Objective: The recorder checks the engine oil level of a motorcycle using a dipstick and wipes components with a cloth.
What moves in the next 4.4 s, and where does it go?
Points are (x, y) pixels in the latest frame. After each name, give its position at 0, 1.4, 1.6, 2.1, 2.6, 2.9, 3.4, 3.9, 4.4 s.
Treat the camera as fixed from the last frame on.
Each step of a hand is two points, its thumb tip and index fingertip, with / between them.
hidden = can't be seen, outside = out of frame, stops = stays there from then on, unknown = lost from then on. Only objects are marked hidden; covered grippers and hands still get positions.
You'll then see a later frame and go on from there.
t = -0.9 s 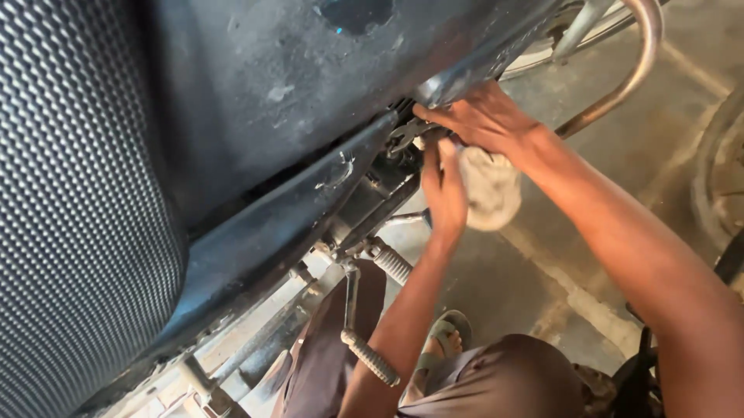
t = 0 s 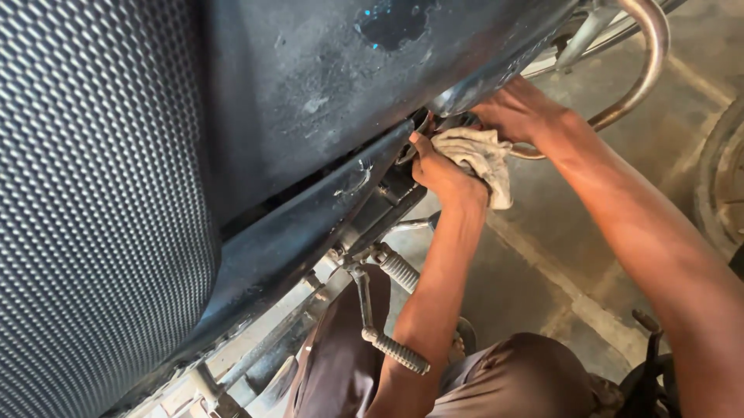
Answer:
beige cloth rag: (479, 159) (476, 155) (475, 158) (481, 157) (486, 161) (485, 162) (499, 217) (472, 277) (475, 273)
red-handled pliers: (439, 121) (442, 118) (443, 119) (445, 118) (453, 119) (453, 122) (466, 139) (495, 251) hidden
oil dipstick: hidden hidden hidden hidden hidden hidden (457, 161) (448, 262) (450, 257)
left hand: (411, 132)/(433, 113) (411, 130)/(434, 116) (410, 129)/(435, 115) (410, 129)/(438, 120) (419, 130)/(448, 124) (421, 132)/(451, 127) (452, 171)/(472, 176) (464, 248)/(461, 248) (465, 244)/(462, 245)
right hand: (477, 129)/(448, 97) (462, 125)/(440, 105) (462, 129)/(441, 108) (471, 130)/(451, 110) (482, 126)/(458, 99) (478, 133)/(457, 103) (481, 150)/(478, 122) (492, 253)/(498, 254) (417, 197)/(430, 177)

